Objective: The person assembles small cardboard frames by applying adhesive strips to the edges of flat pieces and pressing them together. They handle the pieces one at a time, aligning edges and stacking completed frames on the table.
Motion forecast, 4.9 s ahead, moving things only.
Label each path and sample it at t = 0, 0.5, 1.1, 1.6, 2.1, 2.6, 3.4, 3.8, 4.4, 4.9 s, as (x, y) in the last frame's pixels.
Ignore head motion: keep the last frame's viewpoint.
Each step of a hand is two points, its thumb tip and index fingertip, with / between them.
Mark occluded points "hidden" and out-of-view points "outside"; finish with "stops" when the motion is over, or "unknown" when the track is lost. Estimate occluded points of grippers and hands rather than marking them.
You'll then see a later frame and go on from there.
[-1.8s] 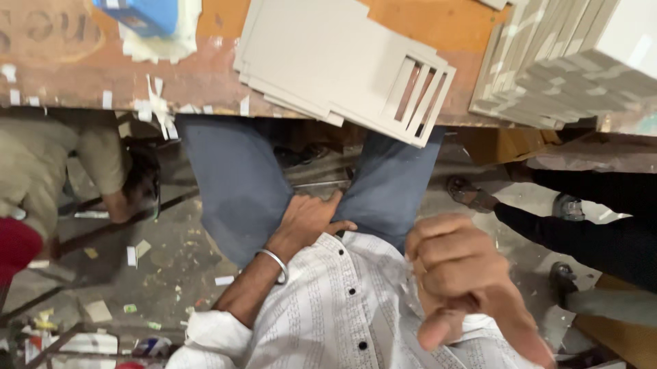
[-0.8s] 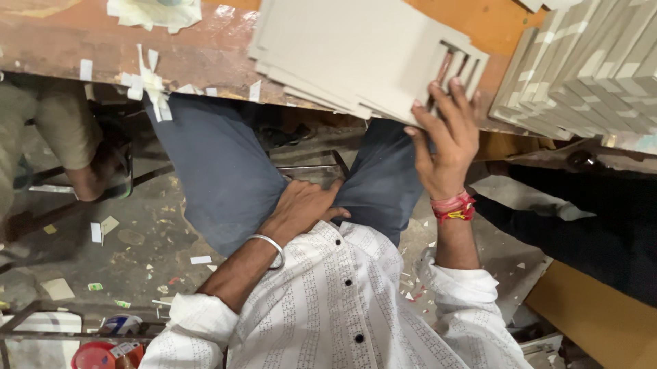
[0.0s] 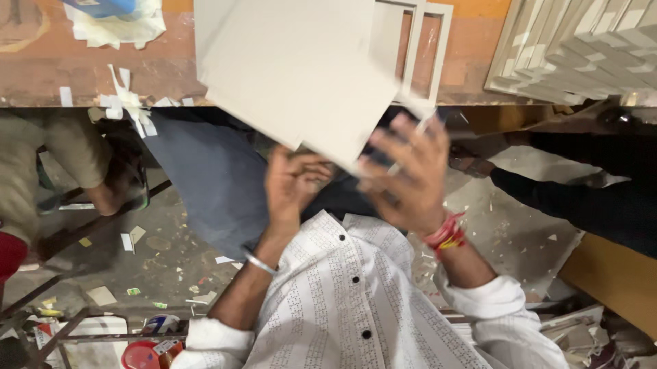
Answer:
grey cardboard box blank with window: (303, 80) (304, 80) (317, 76) (282, 136) (315, 148) (332, 159) (357, 277) (378, 212) (504, 77) outside
stack of flat grey cardboard blanks: (323, 41) (323, 41) (323, 41) (319, 19) (282, 18) stops
left hand: (321, 184)/(310, 144) (276, 131)/(249, 104) (293, 129)/(274, 121) (230, 146)/(235, 145) (261, 146)/(269, 149) (269, 143)/(280, 152) (317, 260)/(322, 255) (332, 231)/(340, 212) (322, 201)/(322, 198) (291, 97)/(294, 86)
right hand: (364, 178)/(365, 166) (375, 141)/(376, 128) (376, 166)/(403, 152) (397, 99)/(399, 87) (389, 142)/(394, 112) (404, 156)/(404, 152) (445, 249)/(440, 255) (416, 138)/(415, 139) (312, 180)/(333, 159) (280, 106)/(288, 30)

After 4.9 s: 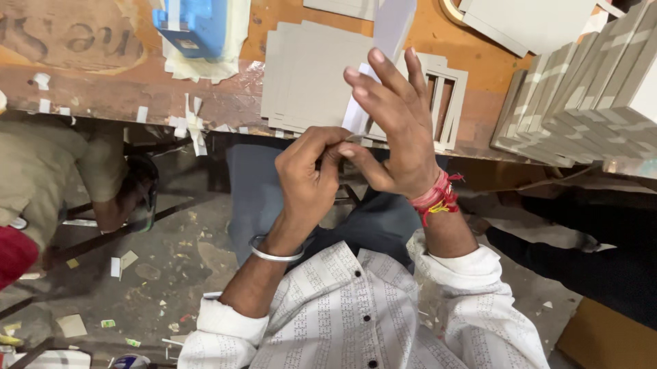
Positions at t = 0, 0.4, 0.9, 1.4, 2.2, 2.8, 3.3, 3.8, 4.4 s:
grey cardboard box blank with window: (384, 46) (390, 46) (387, 32) (401, 15) (392, 25) (396, 31) (398, 37) (399, 42) (402, 45)
small piece of white tape: hidden hidden hidden outside (240, 65) (283, 126) (360, 128) (364, 126) hidden
small piece of white tape: hidden hidden hidden hidden hidden (222, 107) (302, 99) (316, 100) (302, 85)
left hand: (340, 138)/(345, 130) (338, 136)/(345, 131) (320, 129)/(316, 119) outside outside (287, 136)/(228, 117) (360, 131)/(312, 104) (362, 127)/(321, 107) (347, 128)/(312, 88)
right hand: (335, 143)/(353, 90) (347, 133)/(346, 102) (350, 130)/(346, 104) (357, 121)/(355, 96) (354, 123)/(352, 98) (349, 130)/(342, 102) (344, 122)/(339, 97) (341, 128)/(344, 88) (359, 129)/(381, 75)

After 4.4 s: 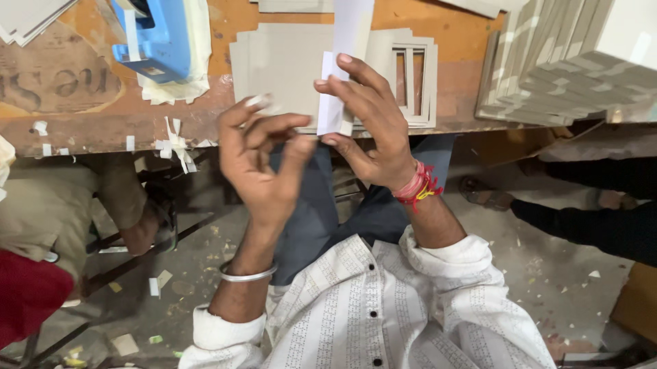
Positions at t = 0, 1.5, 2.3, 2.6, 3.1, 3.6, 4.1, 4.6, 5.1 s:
grey cardboard box blank with window: (347, 49) (387, 66) (401, 75) (390, 72) (392, 75) (398, 82) (408, 80) (389, 64) (352, 102)
small piece of white tape: (262, 103) (296, 146) (278, 116) (342, 178) (355, 146) (344, 143) (358, 138) hidden hidden
left hand: (313, 135)/(272, 104) (366, 153)/(299, 114) (359, 154)/(281, 111) (343, 169)/(338, 169) (350, 154)/(351, 161) (341, 144)/(327, 164) (337, 140)/(320, 156) (353, 126)/(331, 142) (308, 170)/(304, 166)
right hand: (326, 135)/(331, 81) (360, 153)/(366, 148) (359, 153)/(370, 138) (357, 152)/(367, 132) (356, 152)/(367, 132) (342, 177)/(359, 135) (344, 146)/(379, 129) (343, 152)/(370, 118) (381, 144)/(410, 103)

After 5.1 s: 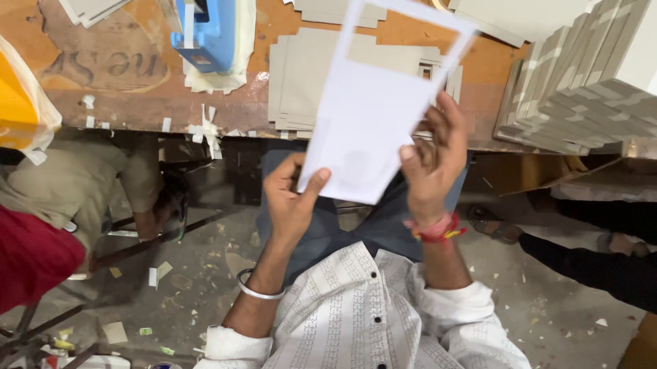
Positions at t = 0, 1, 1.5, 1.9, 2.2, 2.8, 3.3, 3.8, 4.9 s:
grey cardboard box blank with window: (375, 108) (352, 87) (359, 81) (363, 82) (364, 85) (363, 86) (362, 85) (369, 84) (367, 81)
small piece of white tape: hidden hidden hidden hidden hidden hidden hidden (198, 24) (150, 72)
left hand: (327, 169)/(323, 166) (332, 140)/(296, 100) (324, 120)/(305, 87) (330, 121)/(312, 96) (331, 123)/(314, 102) (329, 126)/(313, 106) (322, 126)/(309, 106) (187, 26)/(182, 31) (211, 92)/(163, 77)
right hand: (400, 148)/(429, 111) (379, 127)/(379, 118) (374, 128)/(380, 129) (366, 133)/(365, 119) (368, 133)/(366, 117) (370, 132)/(361, 119) (369, 131)/(361, 118) (374, 128)/(367, 117) (374, 128)/(368, 116)

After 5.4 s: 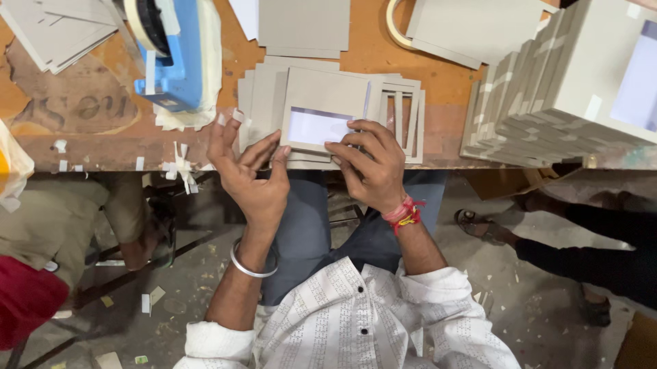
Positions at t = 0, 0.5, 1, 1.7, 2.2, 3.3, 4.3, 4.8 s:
grey cardboard box blank with window: (326, 113) (326, 116) (324, 121) (324, 113) (326, 121) (328, 126) (328, 130) (326, 133)
small piece of white tape: (238, 116) (233, 125) (231, 132) (248, 133) (246, 136) (257, 142) (282, 169) (307, 172)
small piece of white tape: (222, 120) (215, 126) (208, 134) (232, 131) (233, 132) (235, 135) (242, 154) (256, 151)
left hand: (283, 146)/(216, 118) (278, 154)/(213, 128) (276, 157)/(208, 136) (283, 153)/(229, 130) (282, 154)/(233, 132) (285, 156)/(232, 132) (287, 173)/(241, 155) (306, 174)/(261, 155)
right hand: (336, 154)/(330, 144) (344, 162)/(331, 151) (349, 170)/(328, 164) (338, 159)/(335, 155) (350, 163)/(353, 156) (324, 174)/(320, 116) (327, 174)/(323, 128) (326, 178)/(323, 132)

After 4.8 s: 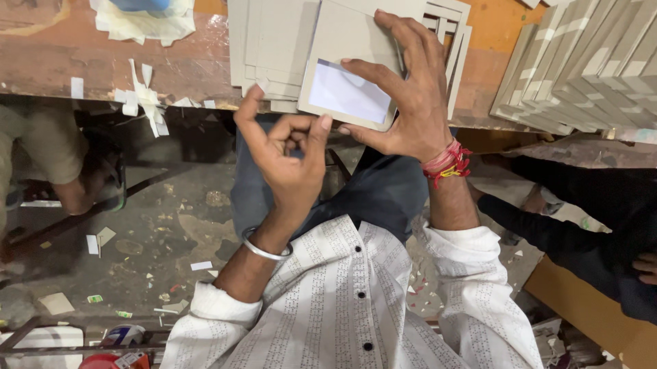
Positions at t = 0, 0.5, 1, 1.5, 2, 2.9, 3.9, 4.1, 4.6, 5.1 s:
grey cardboard box blank with window: (354, 67) (354, 66) (352, 67) (357, 91) (411, 173) (354, 55) (360, 65) (361, 69) stops
small piece of white tape: (326, 117) (328, 115) hidden hidden hidden hidden (318, 35) (319, 38) (318, 42) (318, 44)
small piece of white tape: (261, 85) (274, 88) (273, 85) (257, 95) (346, 86) hidden hidden hidden (268, 80) (327, 140)
left hand: (325, 119)/(268, 90) (326, 116)/(277, 86) (324, 114)/(274, 84) (321, 138)/(261, 95) (376, 158)/(339, 86) (336, 98)/(290, 47) (330, 114)/(326, 96) (328, 117)/(320, 87) (310, 119)/(270, 81) (326, 145)/(316, 133)
right hand: (344, 125)/(350, 65) (344, 125)/(351, 64) (343, 126)/(357, 33) (347, 154)/(364, 48) (370, 238)/(431, 136) (361, 154)/(421, 79) (360, 125)/(370, 58) (361, 126)/(369, 64) (363, 130)/(369, 70) (363, 133)/(369, 80)

